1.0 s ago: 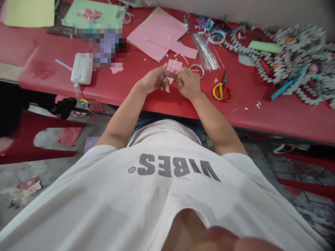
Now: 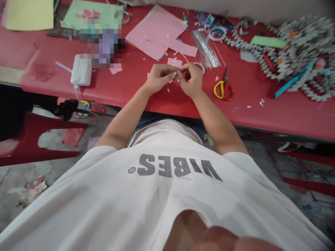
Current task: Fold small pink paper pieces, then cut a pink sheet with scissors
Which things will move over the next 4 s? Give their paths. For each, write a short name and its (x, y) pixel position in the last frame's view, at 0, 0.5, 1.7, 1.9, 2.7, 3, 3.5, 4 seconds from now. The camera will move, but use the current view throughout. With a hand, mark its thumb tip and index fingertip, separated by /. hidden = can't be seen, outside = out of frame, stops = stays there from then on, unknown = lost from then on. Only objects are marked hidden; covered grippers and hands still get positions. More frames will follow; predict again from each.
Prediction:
small folded pink paper strip: (177, 72) (174, 76) stops
left hand: (178, 73)/(178, 72) (176, 73)/(172, 78) (172, 76)/(165, 81) (171, 70)/(166, 78) (166, 68)/(160, 76) (170, 67)/(159, 76) (168, 69)/(163, 74) (166, 67)/(159, 76)
right hand: (178, 71)/(178, 74) (175, 78)/(176, 81) (168, 79)/(174, 82) stops

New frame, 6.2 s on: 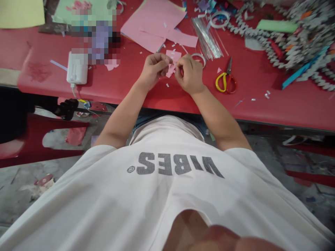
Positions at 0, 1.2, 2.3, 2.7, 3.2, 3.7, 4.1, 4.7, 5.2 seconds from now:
left hand: (170, 58)/(169, 63) (173, 67)/(172, 67) (173, 68)/(171, 71) (171, 70)/(171, 70) (171, 69)/(169, 70) (169, 68)/(168, 69) (172, 62)/(169, 68) (173, 67)/(169, 68) (170, 67)/(168, 69)
right hand: (174, 68)/(175, 69) (175, 66)/(177, 71) (169, 64)/(175, 72) (168, 66)/(176, 73) (173, 70)/(174, 68) (167, 69)/(170, 70) (171, 64)/(172, 67) (172, 67)/(171, 69) (169, 71)/(172, 69)

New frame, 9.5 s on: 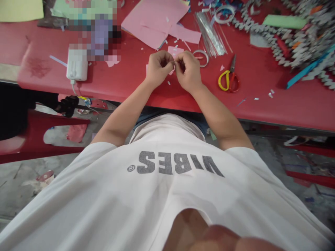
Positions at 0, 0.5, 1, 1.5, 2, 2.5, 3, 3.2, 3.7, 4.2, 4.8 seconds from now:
right hand: (173, 61)/(174, 66) (170, 61)/(174, 66) (167, 67)/(173, 69) (168, 64)/(173, 67) (168, 65)/(174, 69) (170, 62)/(176, 67) (173, 63)/(178, 67) (176, 60)/(179, 66) stops

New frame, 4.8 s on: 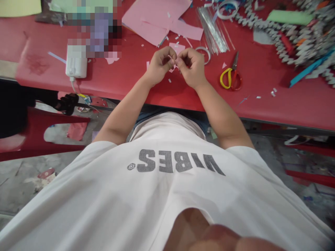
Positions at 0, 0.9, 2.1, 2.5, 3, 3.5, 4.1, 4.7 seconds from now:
right hand: (175, 57)/(178, 64) (175, 59)/(178, 63) (171, 63)/(179, 66) (169, 67)/(179, 67) (174, 59)/(181, 62) (178, 59)/(179, 62) (178, 62)/(179, 64) (176, 61)/(180, 65)

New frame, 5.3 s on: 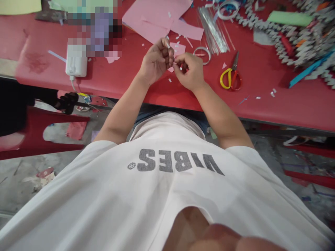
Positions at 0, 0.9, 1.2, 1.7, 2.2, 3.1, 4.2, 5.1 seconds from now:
small folded pink paper strip: (175, 63) (184, 55) (174, 64) (177, 61) (177, 61) (177, 65) (178, 60) (181, 57)
left hand: (165, 58)/(167, 48) (160, 57)/(161, 46) (165, 55)/(164, 51) (180, 62)/(173, 63) (181, 64)/(175, 65) (177, 65)/(174, 65) (177, 60)/(174, 61) (173, 55)/(169, 56)
right hand: (171, 66)/(175, 67) (167, 81)/(166, 81) (169, 69)/(172, 70) (175, 61)/(178, 64) (175, 63)/(179, 65) (172, 65)/(179, 66) (176, 56)/(178, 62) (187, 41)/(188, 53)

